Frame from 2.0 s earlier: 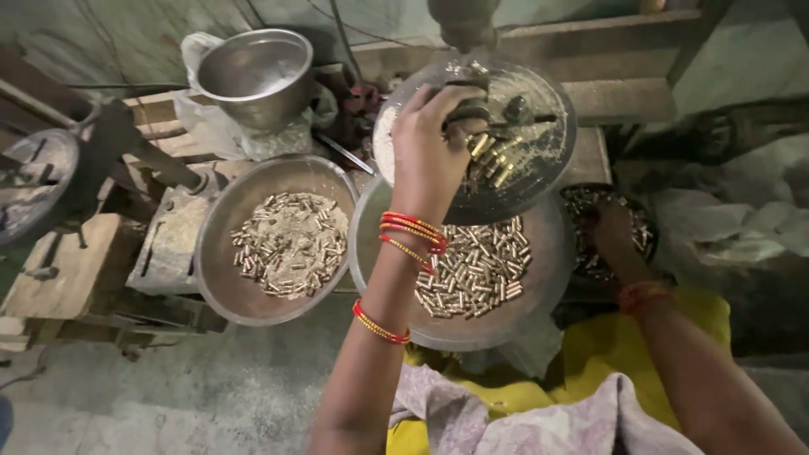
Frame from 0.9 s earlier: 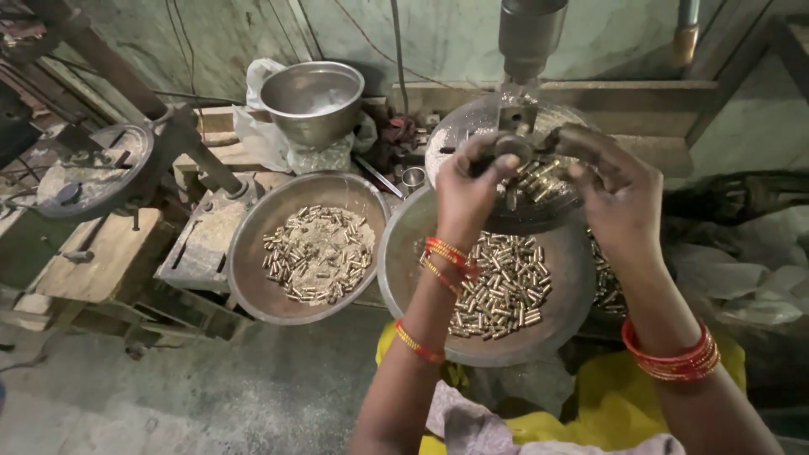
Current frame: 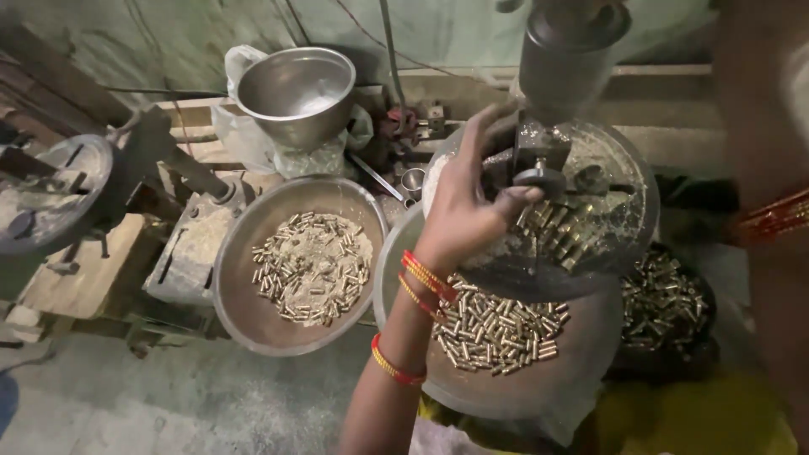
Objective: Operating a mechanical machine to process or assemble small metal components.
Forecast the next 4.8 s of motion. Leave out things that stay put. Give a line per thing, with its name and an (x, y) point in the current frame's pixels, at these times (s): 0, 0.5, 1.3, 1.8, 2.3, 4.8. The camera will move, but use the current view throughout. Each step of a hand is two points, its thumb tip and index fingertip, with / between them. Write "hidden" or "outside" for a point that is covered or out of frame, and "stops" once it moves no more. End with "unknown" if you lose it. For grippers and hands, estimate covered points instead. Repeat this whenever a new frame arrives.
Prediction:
round metal jig: (540, 181) (508, 172) (523, 198) (534, 211) (544, 213) (521, 181)
pair of brass pins: hidden hidden hidden (613, 206) (577, 210) hidden
left hand: (540, 191)/(507, 102) (516, 167)/(492, 112) (529, 205)/(532, 179) (543, 227)/(550, 191) (543, 224)/(557, 223) (511, 185)/(498, 143)
right hand: outside/(687, 10) (694, 41)/(711, 46) (614, 278)/(613, 265) (634, 210)/(636, 195) (625, 219)/(612, 213) unknown

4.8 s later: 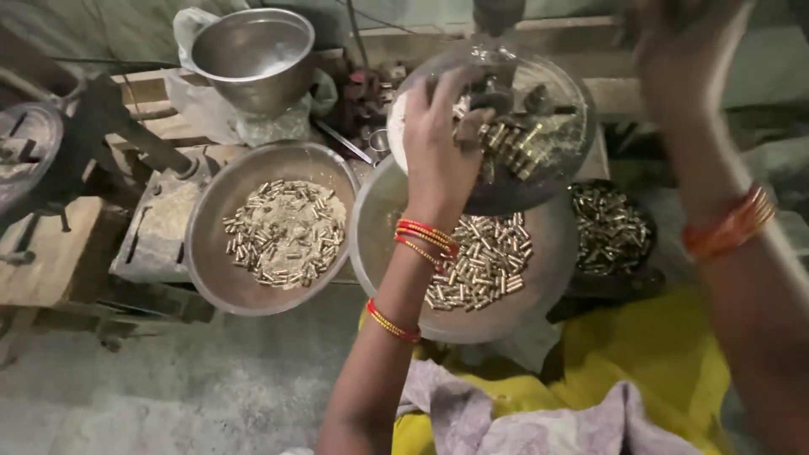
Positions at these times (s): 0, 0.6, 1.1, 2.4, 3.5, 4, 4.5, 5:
round metal jig: (489, 106) (486, 144) (461, 161) (493, 111) (484, 122) (405, 131) (405, 129) (395, 132)
handful of brass pins: (512, 145) (512, 145) (512, 145) (512, 145) (512, 145) (482, 125) (447, 140) (427, 142)
left hand: (480, 113)/(463, 64) (477, 153)/(497, 118) (470, 173)/(466, 140) (490, 113)/(451, 42) (493, 124)/(493, 96) (413, 128)/(405, 118) (403, 124)/(399, 121) (391, 125)/(394, 123)

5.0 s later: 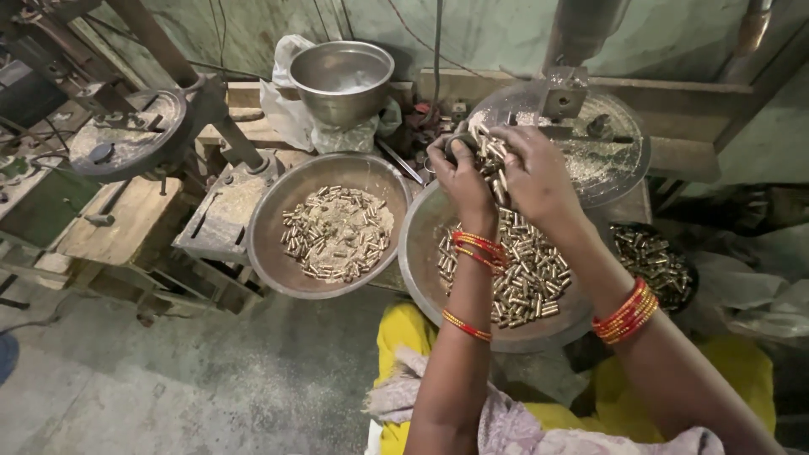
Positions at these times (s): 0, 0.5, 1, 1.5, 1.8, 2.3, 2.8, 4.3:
round metal jig: (458, 149) (447, 156) (437, 182) (459, 229) (477, 249) (491, 264) (506, 269) (570, 272)
handful of brass pins: (490, 158) (466, 160) (454, 191) (501, 241) hidden hidden hidden hidden
pair of brass pins: hidden hidden hidden hidden hidden hidden (644, 261) (594, 270)
left hand: (455, 143)/(458, 142) (441, 147)/(445, 144) (444, 175)/(448, 172) (472, 228)/(466, 220) (479, 248)/(474, 241) (494, 268)/(496, 257) (516, 271)/(508, 256) (569, 265)/(582, 272)
right hand: (511, 159)/(495, 130) (477, 155)/(463, 128) (452, 194)/(445, 160) (529, 284)/(500, 256) (647, 289)/(641, 265) (636, 279)/(634, 267) (637, 264)/(639, 253) (623, 270)/(621, 250)

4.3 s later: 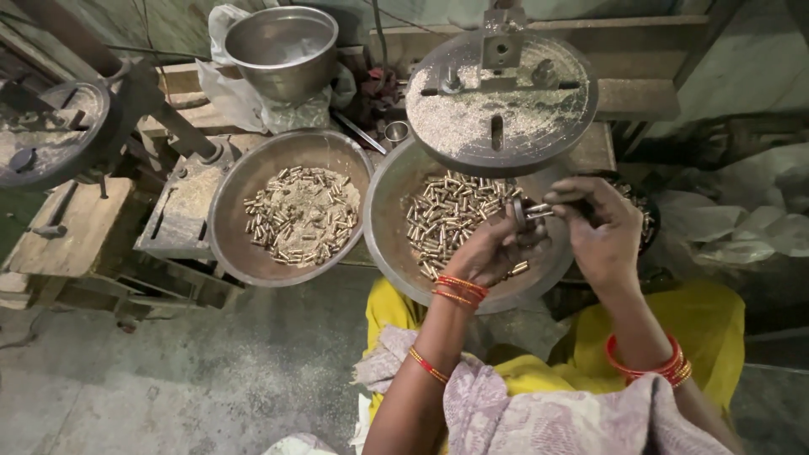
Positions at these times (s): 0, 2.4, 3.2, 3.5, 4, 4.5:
round metal jig: (520, 215) (487, 80) (481, 117) (482, 115) (513, 116) (479, 81)
pair of brass pins: hidden hidden hidden (601, 113) (541, 112) hidden
left hand: (518, 208)/(532, 213) (487, 87)/(462, 33) (484, 125)/(488, 93) (487, 122)/(487, 97) (506, 117)/(522, 101) (481, 88)/(483, 57)
right hand: (566, 206)/(561, 186) (619, 57)/(618, 56) (599, 197)/(596, 193) (618, 116)/(620, 108) (559, 101)/(554, 89) (560, 118)/(557, 89)

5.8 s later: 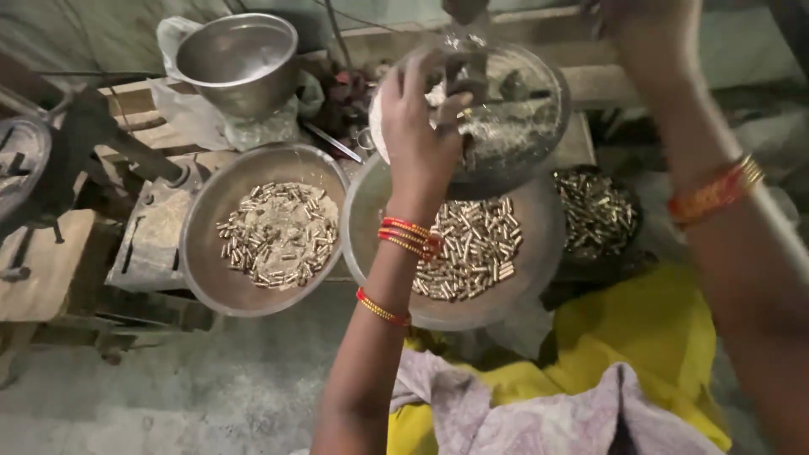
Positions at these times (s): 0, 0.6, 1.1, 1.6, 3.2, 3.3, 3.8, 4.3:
round metal jig: (463, 91) (459, 109) (458, 134) (492, 141) (463, 102) (463, 103) (453, 117) (438, 132)
pair of brass pins: hidden hidden (566, 127) (519, 135) hidden hidden hidden hidden
left hand: (464, 96)/(432, 54) (461, 117)/(466, 84) (468, 146)/(473, 118) (487, 147)/(494, 126) (468, 110)/(448, 66) (465, 108)/(465, 73) (460, 120)/(457, 91) (447, 141)/(437, 111)
right hand: outside/(597, 2) (582, 221)/(587, 205) (578, 128)/(578, 113) (531, 127)/(522, 110) (585, 57)/(580, 58) (577, 128)/(582, 118) (568, 214)/(571, 206) (607, 125)/(608, 126)

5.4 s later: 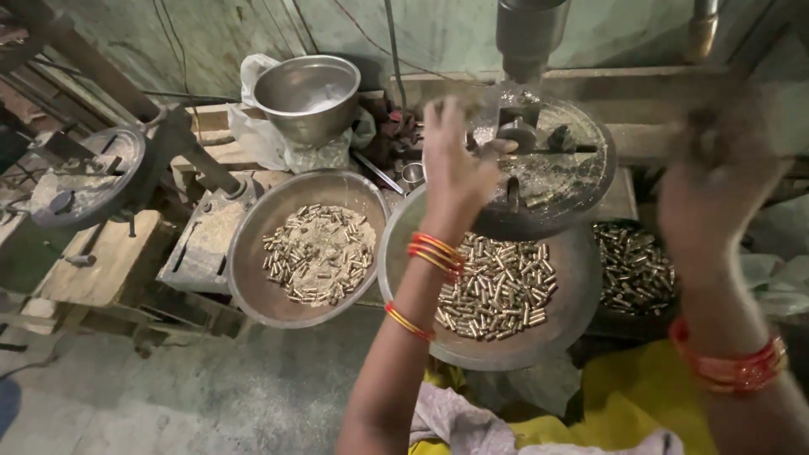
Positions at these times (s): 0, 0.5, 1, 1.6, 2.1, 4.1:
round metal jig: (513, 140) (518, 161) (511, 136) (502, 157) (500, 174) (495, 148)
left hand: (496, 141)/(485, 108) (520, 168)/(486, 100) (509, 143)/(489, 98) (499, 163)/(513, 133) (509, 189)/(513, 160) (495, 160)/(478, 119)

